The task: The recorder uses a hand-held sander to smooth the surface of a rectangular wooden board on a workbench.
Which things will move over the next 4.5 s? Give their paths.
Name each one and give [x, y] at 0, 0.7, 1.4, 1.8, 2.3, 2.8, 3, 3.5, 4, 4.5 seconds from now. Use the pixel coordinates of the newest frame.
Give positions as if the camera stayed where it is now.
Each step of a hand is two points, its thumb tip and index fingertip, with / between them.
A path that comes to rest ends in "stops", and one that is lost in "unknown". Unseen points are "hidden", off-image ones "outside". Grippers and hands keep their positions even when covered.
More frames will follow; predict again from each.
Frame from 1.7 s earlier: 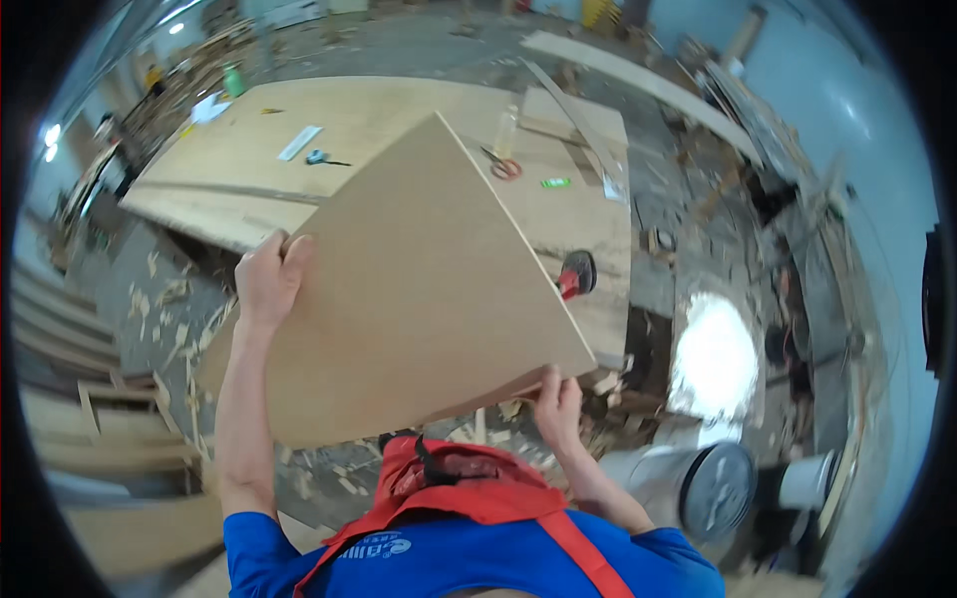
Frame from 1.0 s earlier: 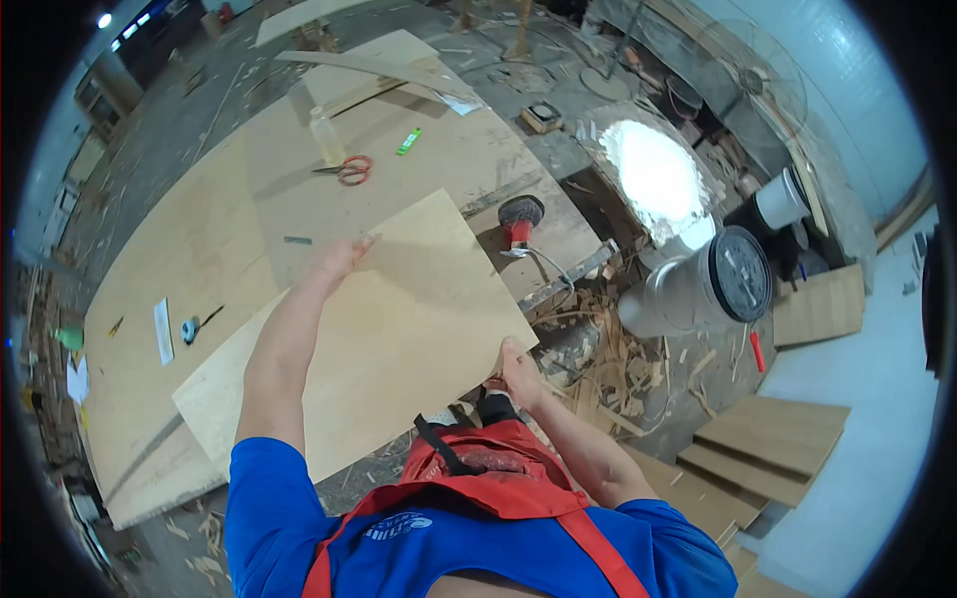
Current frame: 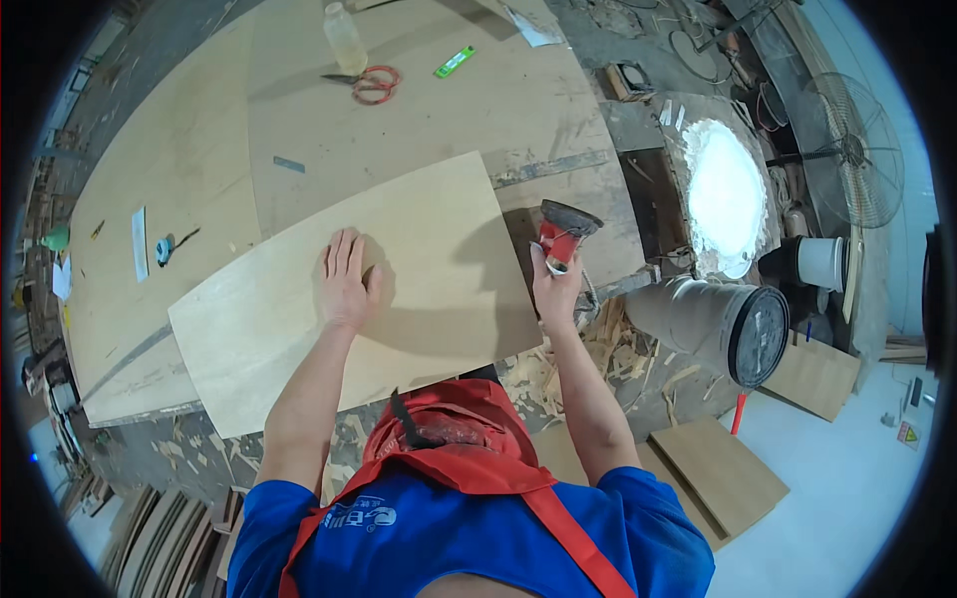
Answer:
red and white electric iron: [564, 236] [476, 360] [512, 263] [491, 218] [458, 185] [508, 221] [538, 289] [517, 362] [493, 226] [500, 227]
right hand: [538, 249]/[554, 242] [504, 339]/[512, 352] [535, 228]/[529, 263] [507, 185]/[510, 222] [478, 151]/[493, 192] [545, 174]/[543, 208] [578, 243]/[572, 276] [561, 335]/[553, 363] [517, 191]/[526, 233] [512, 195]/[530, 225]

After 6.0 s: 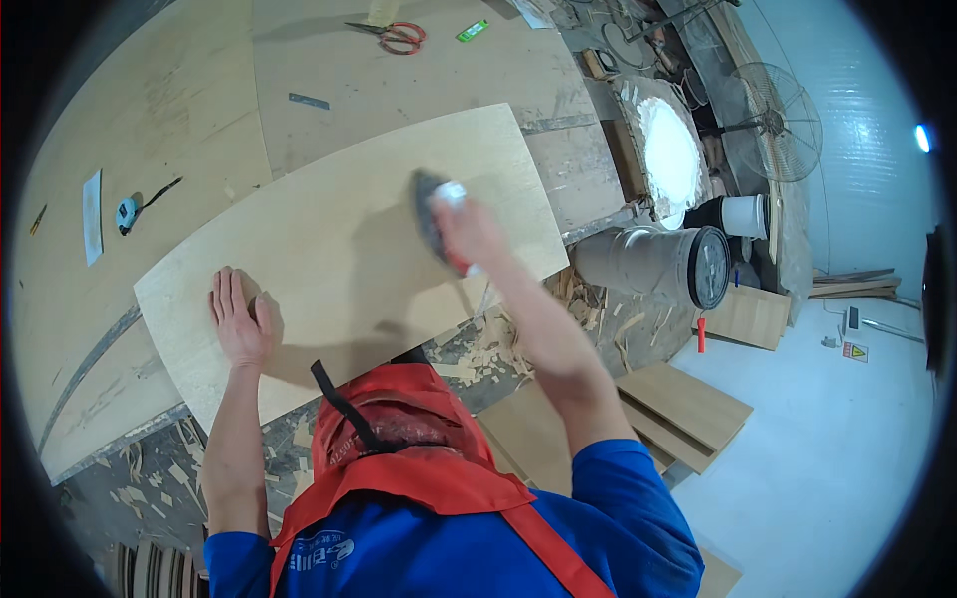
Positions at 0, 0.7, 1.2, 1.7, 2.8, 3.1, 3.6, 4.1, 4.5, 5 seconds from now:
red and white electric iron: [441, 221] [295, 217] [501, 116] [313, 176] [449, 244] [272, 318] [486, 297] [509, 303] [319, 380] [315, 302]
left hand: [258, 298]/[234, 271] [261, 296]/[235, 267] [257, 303]/[232, 274] [263, 296]/[239, 270] [257, 286]/[235, 264] [201, 308]/[192, 285] unknown
right hand: [434, 203]/[450, 221] [267, 200]/[297, 215] [501, 107]/[498, 88] [292, 145]/[316, 164] [457, 206]/[460, 237] [254, 326]/[281, 326] [499, 273]/[484, 297] [535, 296]/[520, 309] [314, 393]/[329, 387] [294, 291]/[316, 296]

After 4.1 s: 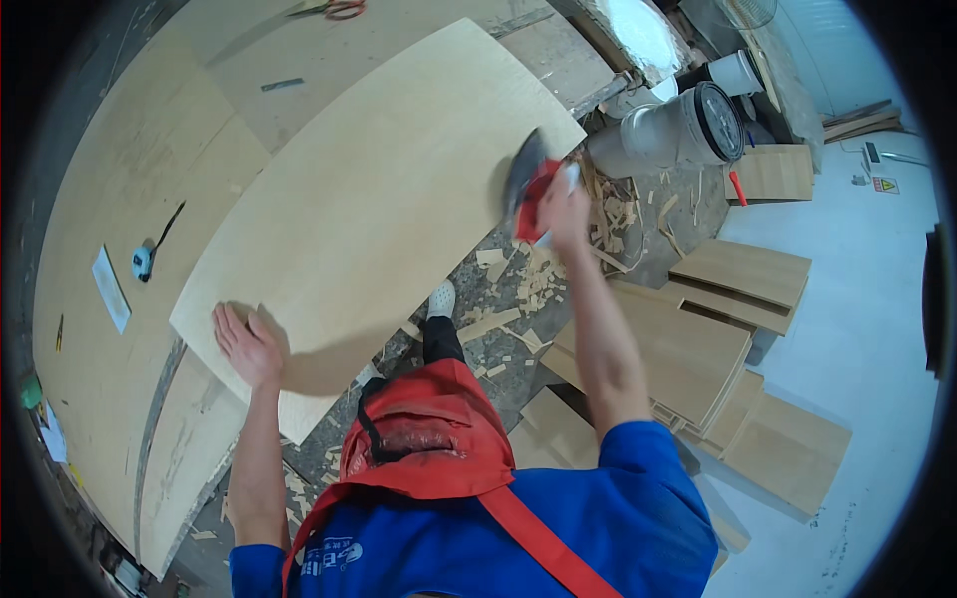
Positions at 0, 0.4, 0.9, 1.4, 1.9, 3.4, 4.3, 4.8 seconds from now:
red and white electric iron: [535, 188] [378, 334] [347, 256] [376, 111] [212, 252] [396, 179] [270, 394] [519, 185]
left hand: [250, 317]/[224, 304] [251, 327]/[224, 312] [250, 353]/[220, 341] [255, 363]/[221, 346] [258, 363]/[225, 351] [212, 433]/[222, 440] [216, 417]/[222, 425] [210, 420]/[215, 427]
right hand: [558, 172]/[548, 191] [377, 348]/[391, 340] [322, 252]/[346, 253] [350, 80]/[377, 100] [176, 245]/[213, 243] [383, 145]/[403, 180] [265, 413]/[286, 394] [527, 138]/[517, 176]

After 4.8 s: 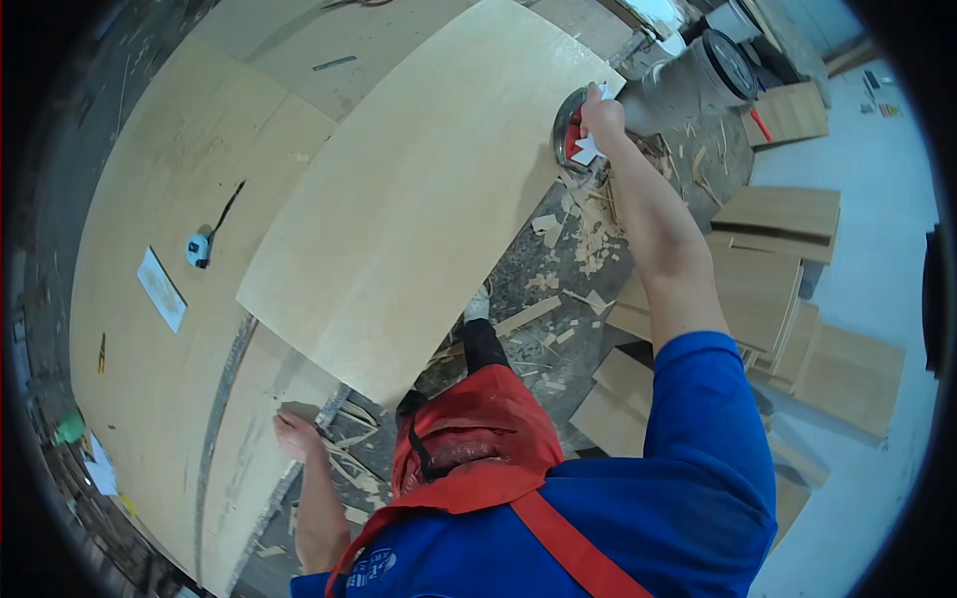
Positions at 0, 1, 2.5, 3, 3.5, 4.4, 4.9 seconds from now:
red and white electric iron: [580, 129] [493, 240] [404, 384] [357, 378] [318, 320] [245, 279] [340, 382]
left hand: [281, 408]/[286, 417] [308, 276]/[287, 250] [270, 292]/[258, 270] [295, 423]/[272, 411] [302, 424]/[277, 411] [302, 427]/[277, 413] [290, 421]/[270, 409]
right hand: [580, 86]/[576, 121] [487, 229]/[499, 244] [398, 384]/[421, 387] [348, 373]/[378, 360] [289, 306]/[334, 301] [212, 275]/[250, 268] [342, 401]/[361, 370]

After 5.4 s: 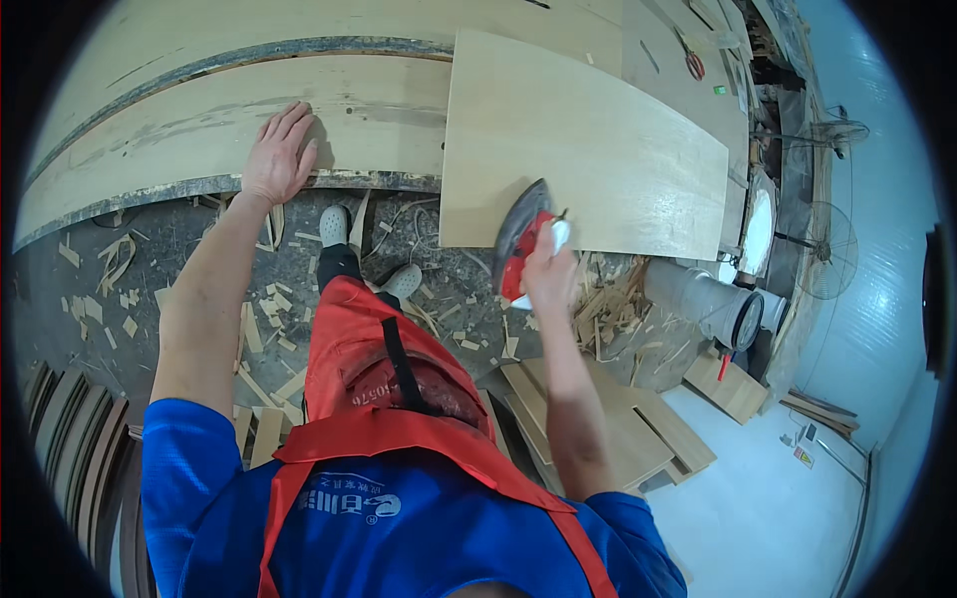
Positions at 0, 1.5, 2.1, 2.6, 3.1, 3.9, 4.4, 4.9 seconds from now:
red and white electric iron: [528, 244] [504, 277] [615, 262] [509, 216] [603, 178] [594, 123] [542, 86] [564, 64]
left hand: [312, 140]/[311, 111] [521, 132]/[544, 102] [512, 139]/[538, 113] [504, 110]/[511, 87] [332, 135]/[312, 113] [329, 122]/[307, 114] [315, 126]/[297, 115] [316, 131]/[297, 118]
right hand: [531, 226]/[524, 243] [539, 308]/[517, 296] [647, 264]/[626, 265] [522, 204]/[519, 220] [627, 145]/[609, 162] [607, 93]/[599, 115] [552, 58]/[551, 80] [554, 24]/[562, 53]

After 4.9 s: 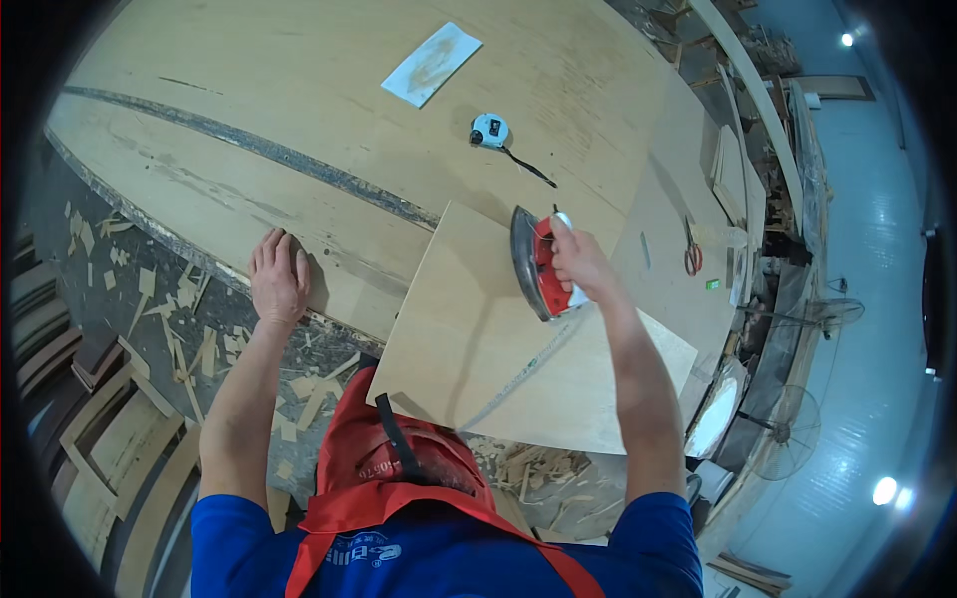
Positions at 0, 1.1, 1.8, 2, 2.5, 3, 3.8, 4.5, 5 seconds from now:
red and white electric iron: [543, 263] [579, 259] [440, 238] [531, 266] [436, 324] [375, 391] [567, 384] [606, 384] [467, 325]
left hand: [299, 252]/[288, 231] [298, 254]/[288, 231] [296, 247]/[287, 227] [300, 245]/[291, 227] [303, 244]/[294, 228] [303, 240]/[293, 222] [291, 236]/[281, 219] [283, 230]/[274, 214] [280, 235]/[272, 219]
right hand: [548, 219]/[547, 248] [574, 208]/[592, 242] [441, 207]/[451, 227] [529, 237]/[521, 261] [437, 305]/[442, 316] [379, 394]/[391, 393] [588, 370]/[569, 378] [623, 368]/[598, 377] [462, 330]/[466, 341]

